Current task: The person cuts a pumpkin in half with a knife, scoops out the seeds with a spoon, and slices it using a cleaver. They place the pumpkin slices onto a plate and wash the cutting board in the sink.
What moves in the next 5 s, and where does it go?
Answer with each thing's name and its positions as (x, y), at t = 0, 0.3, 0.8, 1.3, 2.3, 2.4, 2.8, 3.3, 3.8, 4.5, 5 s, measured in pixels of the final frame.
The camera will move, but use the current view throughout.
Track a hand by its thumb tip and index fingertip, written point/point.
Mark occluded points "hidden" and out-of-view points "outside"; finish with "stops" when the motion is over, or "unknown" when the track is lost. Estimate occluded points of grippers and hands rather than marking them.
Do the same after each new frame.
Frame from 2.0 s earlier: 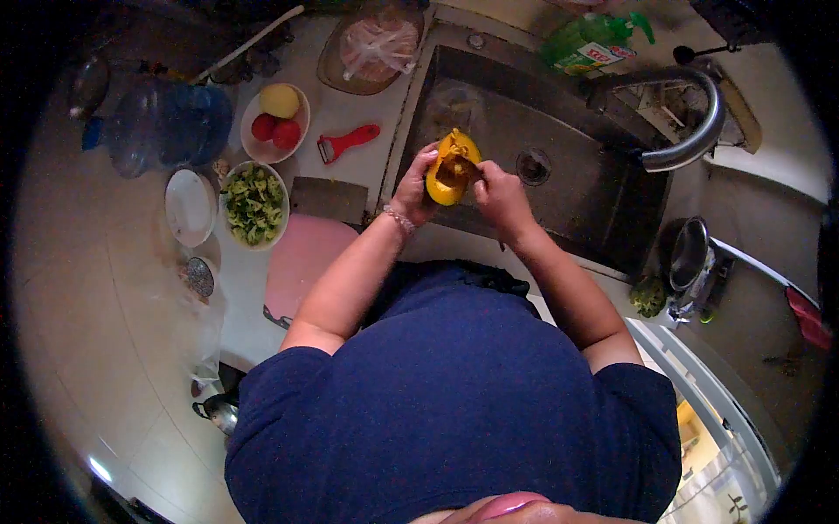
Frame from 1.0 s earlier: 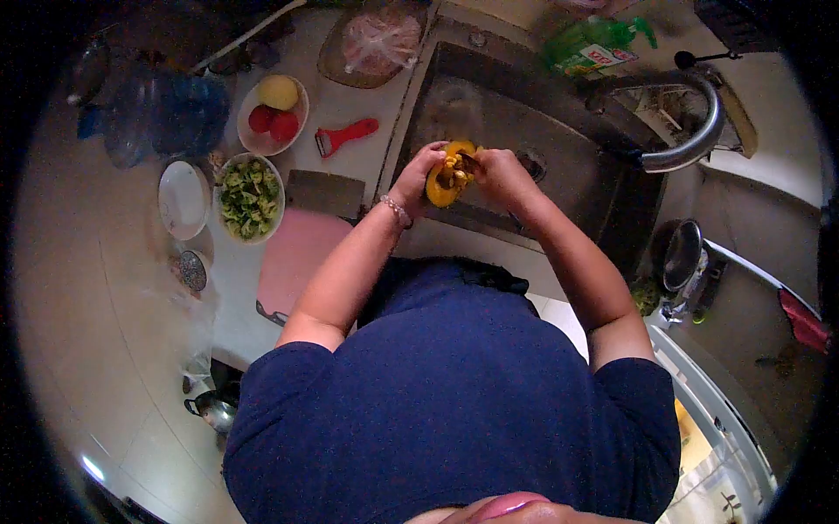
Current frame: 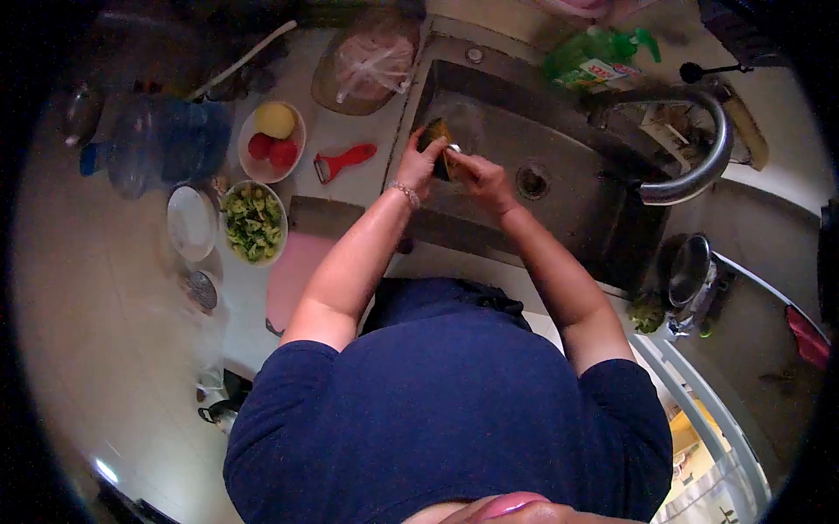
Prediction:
orange pumpkin half: (438, 147) (434, 155) (432, 157) (431, 159) (419, 176) (416, 175) (418, 183) (421, 196) (419, 199) (401, 208) (398, 224)
metal spoon: (454, 152) (454, 151) hidden hidden (465, 162) (455, 171) (441, 179) (439, 185) (455, 187) (454, 163) (458, 189)
left hand: (443, 139)/(428, 129) (433, 142)/(418, 136) (429, 145)/(418, 140) (431, 149)/(415, 144) (409, 157)/(425, 159) (404, 155)/(427, 159) (405, 160)/(433, 167) (408, 169)/(434, 180) (407, 174)/(429, 182) (383, 189)/(413, 193) (376, 206)/(408, 204)
right hand: (458, 170)/(450, 152) (458, 165)/(453, 146) (441, 170)/(439, 150) (452, 172)/(445, 155) (470, 171)/(464, 151) (463, 179)/(456, 160) (458, 181)/(447, 163) (459, 184)/(445, 168) (462, 185)/(454, 168) (470, 171)/(465, 153) (460, 189)/(458, 171)

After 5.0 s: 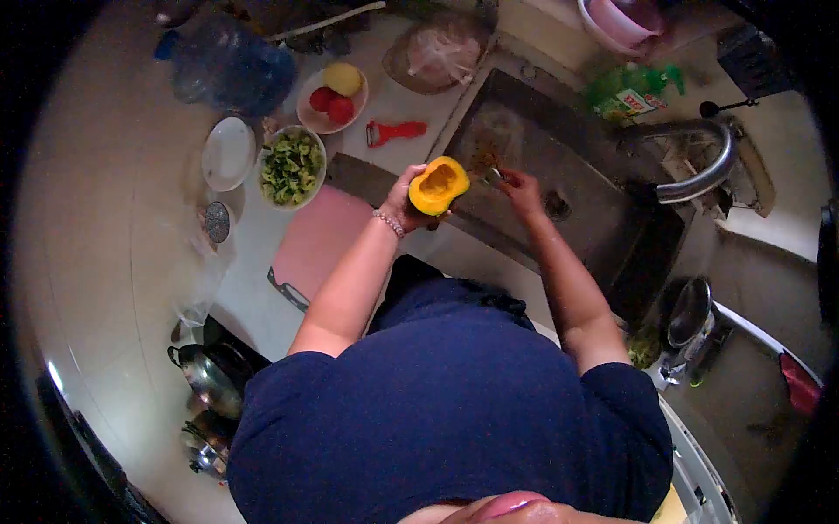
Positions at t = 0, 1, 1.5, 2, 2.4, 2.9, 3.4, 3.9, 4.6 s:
orange pumpkin half: (438, 186) (325, 277) (302, 256) (289, 255) (289, 253) (288, 254) (295, 264) (302, 260) (299, 256)
metal spoon: (496, 176) (498, 172) (438, 180) (408, 138) (395, 134) (394, 142) stops
cleaver with wooden handle: (364, 181) (364, 181) (364, 181) (364, 181) (364, 181) (366, 193) (351, 249) (303, 259) (308, 249)
left hand: (424, 164)/(451, 171) (319, 282)/(318, 270) (298, 266)/(289, 257) (306, 272)/(273, 255) (305, 270)/(274, 254) (303, 276)/(290, 264) (307, 282)/(299, 270) (312, 273)/(311, 261) (310, 274)/(312, 271)
right hand: (496, 179)/(497, 163) (505, 177)/(504, 166) (446, 193)/(449, 177) (410, 155)/(415, 142) (399, 147)/(404, 132) (385, 215)/(378, 191) (361, 254)/(352, 237) (338, 265)/(337, 255) (330, 257)/(327, 244)

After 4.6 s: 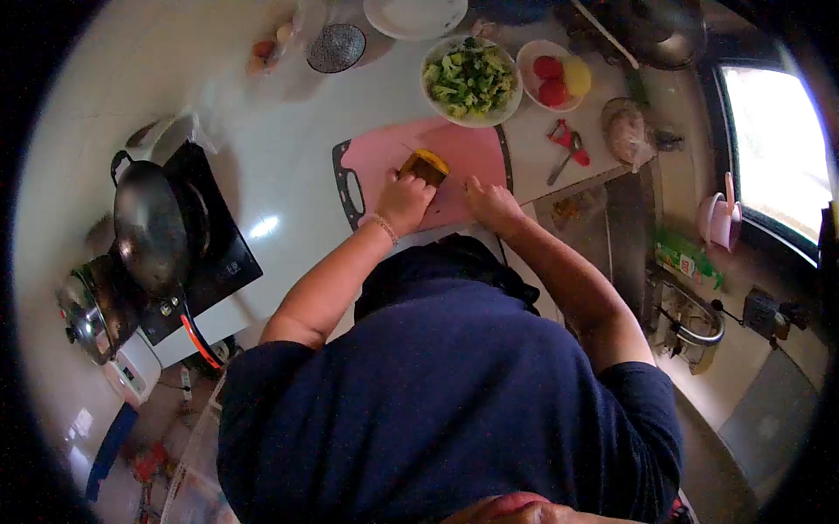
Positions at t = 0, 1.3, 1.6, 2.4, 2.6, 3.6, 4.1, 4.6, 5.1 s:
orange pumpkin half: (425, 169) (409, 176) (404, 175) (407, 183) (412, 184) (423, 187) (406, 184) (405, 181) (398, 187)
cleaver with wooden handle: (443, 173) (437, 161) (417, 172) (410, 149) (436, 152) (423, 170) (419, 154) (412, 168) (404, 153)
left hand: (424, 197)/(425, 194) (409, 192)/(395, 160) (404, 192)/(408, 179) (409, 217)/(410, 192) (407, 212)/(411, 189) (419, 190)/(406, 185) (394, 190)/(379, 182) (390, 181)/(379, 175) (386, 190)/(371, 185)
right hand: (466, 201)/(470, 186) (478, 203)/(473, 180) (465, 210)/(453, 185) (450, 188)/(449, 170) (469, 199)/(469, 184) (457, 211)/(460, 201) (454, 196)/(454, 182) (455, 212)/(444, 186) (439, 192)/(442, 171)

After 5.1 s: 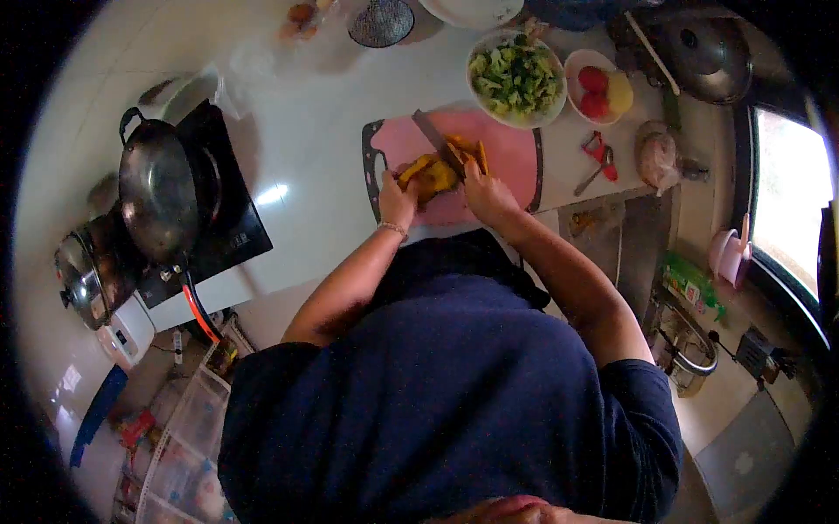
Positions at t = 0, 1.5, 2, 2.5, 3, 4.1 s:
orange pumpkin half: (427, 176) (416, 166) (417, 178) (424, 187) (424, 186) (407, 177)
cleaver with wooden handle: (438, 141) (438, 174) (429, 160) (440, 174) (424, 162) (413, 159)
left hand: (415, 178)/(400, 170) (402, 165)/(390, 157) (406, 177)/(395, 162) (418, 196)/(401, 188) (419, 196)/(402, 191) (400, 176)/(389, 165)
right hand: (471, 188)/(476, 167) (473, 216)/(468, 195) (453, 198)/(454, 173) (477, 225)/(476, 202) (458, 217)/(454, 191) (448, 211)/(447, 185)

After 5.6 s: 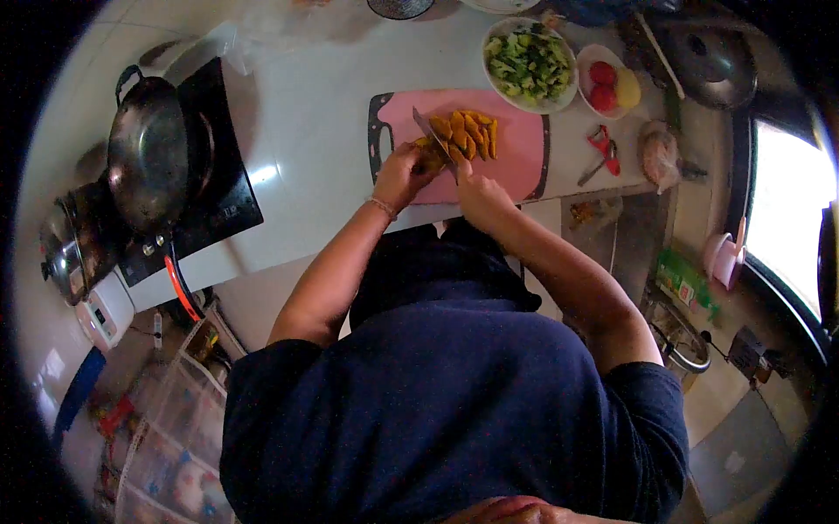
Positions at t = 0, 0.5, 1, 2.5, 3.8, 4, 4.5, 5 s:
orange pumpkin half: (427, 153) (405, 141) (423, 148) (422, 153) (418, 159) (417, 159) (420, 164) (424, 161)
cleaver with wooden handle: (433, 136) (443, 136) (450, 151) (423, 148) (411, 161) (407, 160) (408, 149) (419, 161)
left hand: (435, 168)/(430, 152) (410, 173)/(415, 156) (415, 167)/(422, 153) (414, 166)/(418, 154) (411, 177)/(418, 169) stops
right hand: (466, 190)/(465, 168) (470, 180)/(473, 158) (481, 202)/(486, 176) (455, 186)/(450, 158) (465, 201)/(462, 186) (459, 197)/(454, 181) (464, 193)/(459, 169) (463, 202)/(453, 170)

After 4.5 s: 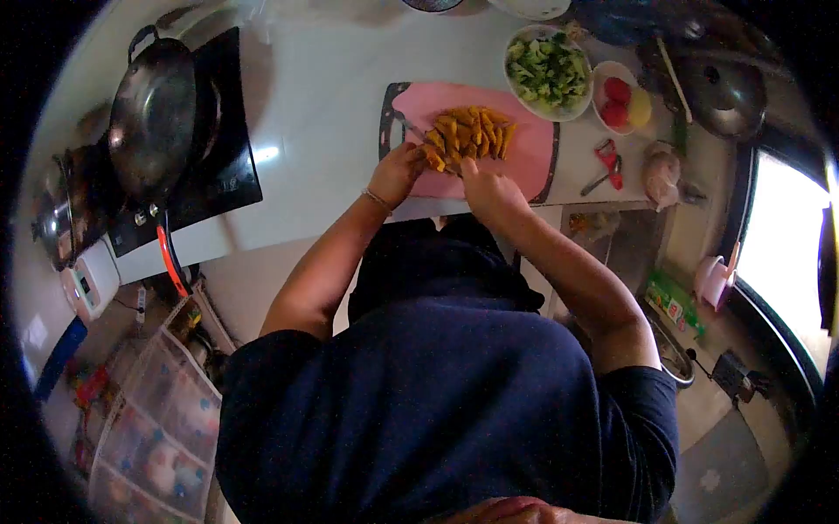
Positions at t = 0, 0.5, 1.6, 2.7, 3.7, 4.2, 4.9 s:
orange pumpkin half: (431, 156) (435, 154) (476, 131) stops
cleaver with wooden handle: (425, 139) (434, 152) (552, 171) (550, 155) (578, 219) stops
white plate: (531, 5) (531, 5) (531, 5) outside (667, 233) (639, 338) (628, 331)
left hand: (421, 167)/(431, 160) (423, 165)/(434, 158) (429, 90)/(421, 89) outside (582, 155)/(578, 153) (605, 303)/(603, 302) (604, 304)/(601, 301)
right hand: (473, 189)/(470, 165) (471, 198)/(464, 166) (550, 215)/(564, 203) (540, 204)/(557, 191) (584, 307)/(592, 306) (640, 315)/(646, 314) (621, 338)/(623, 334)

